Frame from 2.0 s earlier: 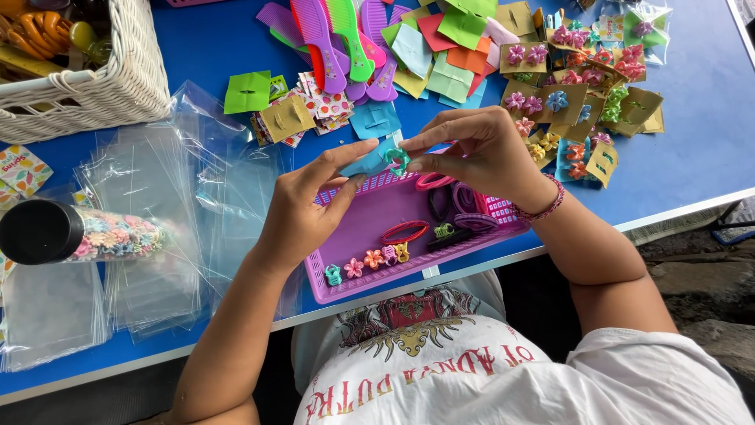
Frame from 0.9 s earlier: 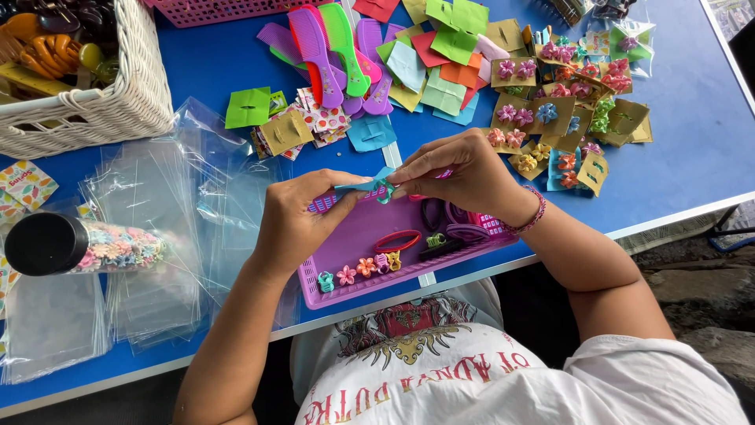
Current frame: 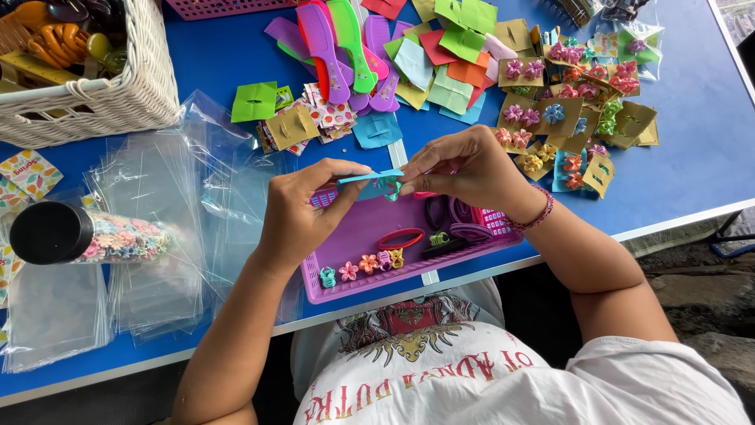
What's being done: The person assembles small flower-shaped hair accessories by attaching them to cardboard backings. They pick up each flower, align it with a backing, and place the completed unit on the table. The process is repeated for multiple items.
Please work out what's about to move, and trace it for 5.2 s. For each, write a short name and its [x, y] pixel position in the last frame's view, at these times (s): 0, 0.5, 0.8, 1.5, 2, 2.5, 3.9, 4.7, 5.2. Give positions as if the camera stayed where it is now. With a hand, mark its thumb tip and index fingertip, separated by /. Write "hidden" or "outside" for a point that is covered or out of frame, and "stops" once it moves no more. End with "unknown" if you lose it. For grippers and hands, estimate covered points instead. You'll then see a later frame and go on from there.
blue backing card: [370, 179] [368, 180] [361, 181] [344, 165] [338, 153] [341, 152] [362, 178] [371, 189] [370, 187]
teal flower clip: [389, 188] [384, 184] [376, 186] [360, 172] [359, 153] [360, 157] [367, 196] [373, 208] [381, 203]
teal flower clip: [328, 276] [328, 276] [328, 276] [328, 276] [331, 268] [380, 243] [391, 190] [386, 181] [382, 182]
left hand: [366, 181]/[369, 173] [363, 182]/[362, 176] [356, 175]/[357, 172] [337, 156]/[331, 149] [326, 147]/[332, 130] [336, 160]/[323, 133] [364, 181]/[360, 165] [364, 186]/[373, 165] [365, 193]/[370, 157]
right hand: [402, 190]/[396, 178] [402, 195]/[396, 176] [402, 179]/[398, 173] [340, 267]/[334, 260] [333, 275]/[324, 265] [391, 255]/[377, 238] [403, 202]/[393, 182] [406, 186]/[401, 183] [397, 188]/[395, 193]

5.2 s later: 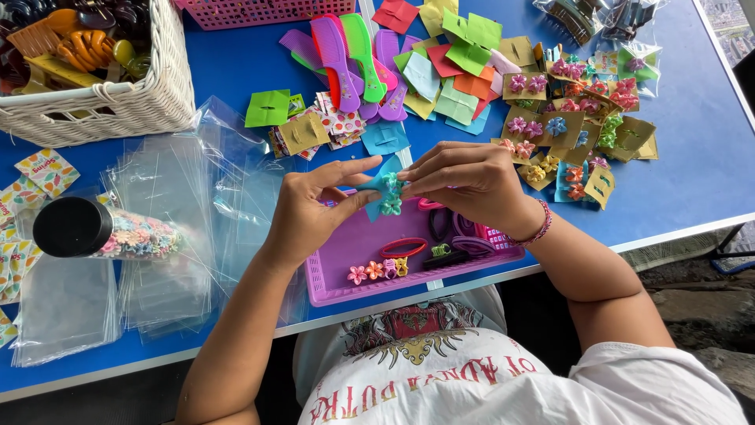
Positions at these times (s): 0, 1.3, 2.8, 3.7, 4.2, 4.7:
teal flower clip: [390, 205] [378, 195] [380, 203] [364, 209] stops
left hand: [375, 195]/[381, 160] [375, 190]/[380, 159] [378, 193]/[383, 173] [374, 187]/[379, 175] [375, 187]/[381, 181] [375, 184]/[386, 177]
right hand: [407, 190]/[404, 195] [404, 191]/[402, 195] [398, 204]/[398, 207] [400, 191]/[394, 176] [400, 193]/[396, 183] [400, 201]/[396, 191]

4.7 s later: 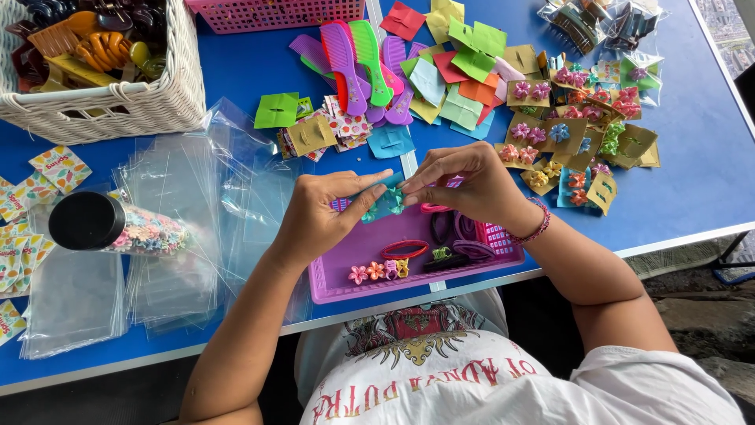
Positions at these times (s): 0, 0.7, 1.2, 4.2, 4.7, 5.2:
blue backing card: [382, 198] [378, 192] [378, 197] [531, 116] stops
lilac flower clip: [390, 269] [390, 269] hidden [382, 261] [405, 249] [405, 249]
left hand: [382, 185]/[393, 179] [378, 181]/[384, 177] [381, 187]/[385, 177] outside [352, 155]/[363, 144] [327, 133]/[332, 127]
right hand: [406, 202]/[403, 192] [404, 192]/[401, 177] [409, 196]/[401, 189] [425, 250]/[379, 269] [411, 242]/[395, 243] [416, 254]/[391, 260]

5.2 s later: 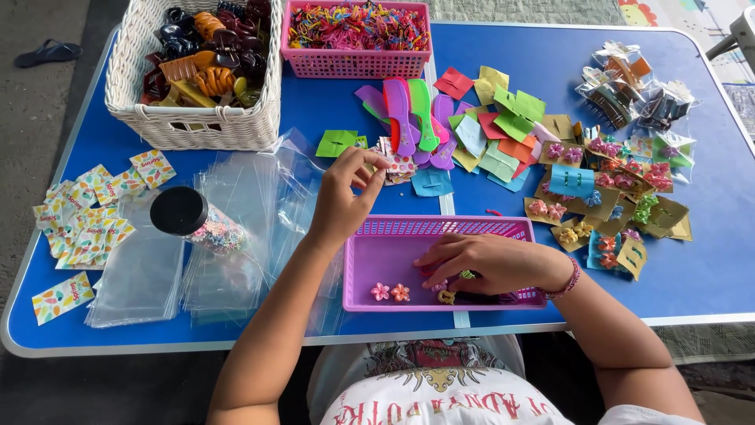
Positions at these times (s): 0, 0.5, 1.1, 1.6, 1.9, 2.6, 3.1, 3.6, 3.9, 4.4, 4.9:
lilac flower clip: [439, 283] [445, 281] [442, 279] [417, 281] stops
bunch of colored backing cards: [498, 133] [498, 133] [498, 133] [498, 133] [498, 133] [509, 137] [475, 151] [471, 160] [477, 160] [514, 136] [489, 167]
right hand: [450, 289]/[426, 291] [451, 283]/[428, 289] [449, 285]/[428, 286] [457, 241]/[446, 238] [518, 138]/[512, 124] [511, 133]/[503, 116] [482, 139]/[469, 117] [467, 150]/[478, 113] [462, 164]/[466, 114] [504, 127]/[501, 101] [493, 143]/[492, 128]

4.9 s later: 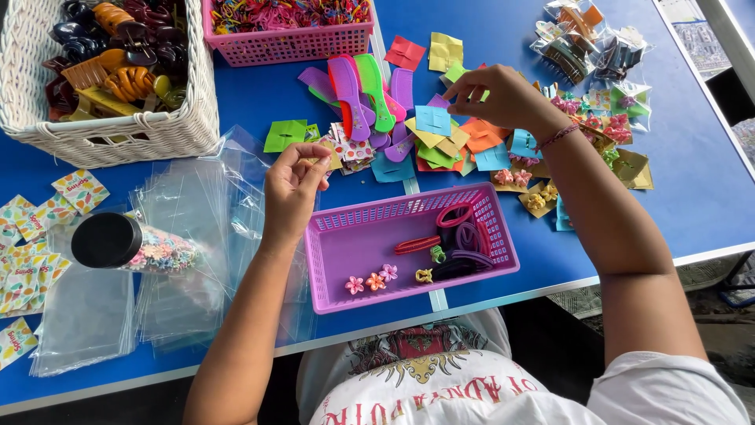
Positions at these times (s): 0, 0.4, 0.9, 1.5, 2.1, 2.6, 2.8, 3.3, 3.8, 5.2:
blue backing card: [433, 119] [427, 119] [391, 158] [352, 170] [362, 176] [361, 175] [359, 174] [361, 176] [379, 197] [377, 204]
lilac flower clip: [388, 273] [388, 273] [388, 273] [387, 273] [417, 286] [384, 295] [363, 268] [411, 199] [408, 213] [401, 214]
orange flower clip: [375, 281] [375, 281] [375, 281] [375, 281] [375, 281] [375, 281] [342, 242] [334, 249] stops
yellow flower clip: [423, 275] [423, 275] [423, 275] hidden hidden hidden [377, 255] stops
left hand: [325, 160]/[328, 152] [324, 160]/[329, 153] [360, 188]/[353, 144] [347, 175]/[357, 163] [357, 181]/[366, 172] [357, 179]/[366, 173] [356, 179]/[365, 172] [363, 186]/[339, 145] [383, 207]/[380, 194] [385, 207]/[389, 196]
right hand: [449, 116]/[447, 99] [441, 136]/[436, 103] [425, 167]/[403, 148] [392, 277]/[375, 268] [418, 278]/[414, 282] [386, 285]/[378, 288] [366, 271]/[360, 271] [423, 211]/[405, 183] [416, 222]/[408, 200] [414, 226]/[409, 203]

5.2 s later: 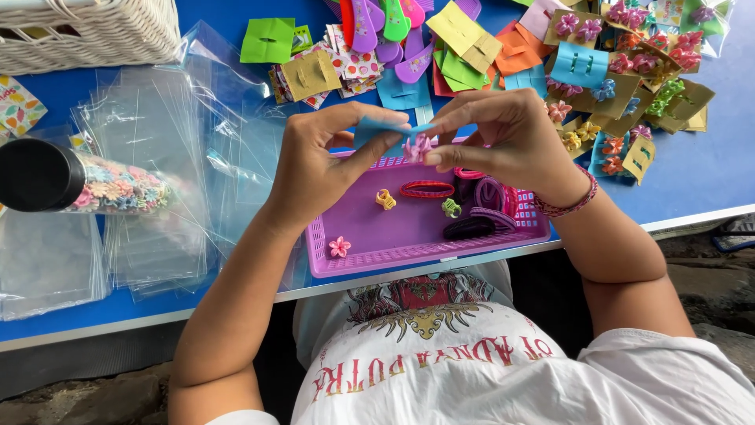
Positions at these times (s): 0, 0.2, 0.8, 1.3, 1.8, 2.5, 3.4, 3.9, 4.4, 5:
blue backing card: [387, 132] [381, 111] [368, 91] [378, 101] [415, 139] [419, 140] [419, 138] [415, 125] [416, 137] [416, 140]
lilac flower clip: [416, 148] [400, 129] [387, 114] [388, 131] [410, 161] [417, 171] [424, 171] [422, 160] [411, 166] [413, 168]
pink flower clip: [339, 247] [339, 247] [331, 244] [419, 179] [459, 137] [454, 153] [441, 153] [439, 145] [439, 138] [432, 148]
left hand: [398, 138]/[404, 123] [379, 119]/[377, 112] [363, 98]/[353, 78] [376, 106]/[358, 96] [411, 141]/[409, 134] [414, 149]/[429, 144] [421, 169]/[431, 136] [414, 151]/[424, 110] [411, 154]/[419, 112] [410, 159]/[420, 125]
right hand: [433, 164]/[429, 133] [435, 152]/[435, 128] [332, 248]/[333, 239] [425, 191]/[410, 168] [455, 156]/[455, 132] [444, 162]/[443, 156] [443, 170]/[438, 160] [448, 151]/[443, 141] [450, 144]/[446, 134] [451, 146]/[442, 150]

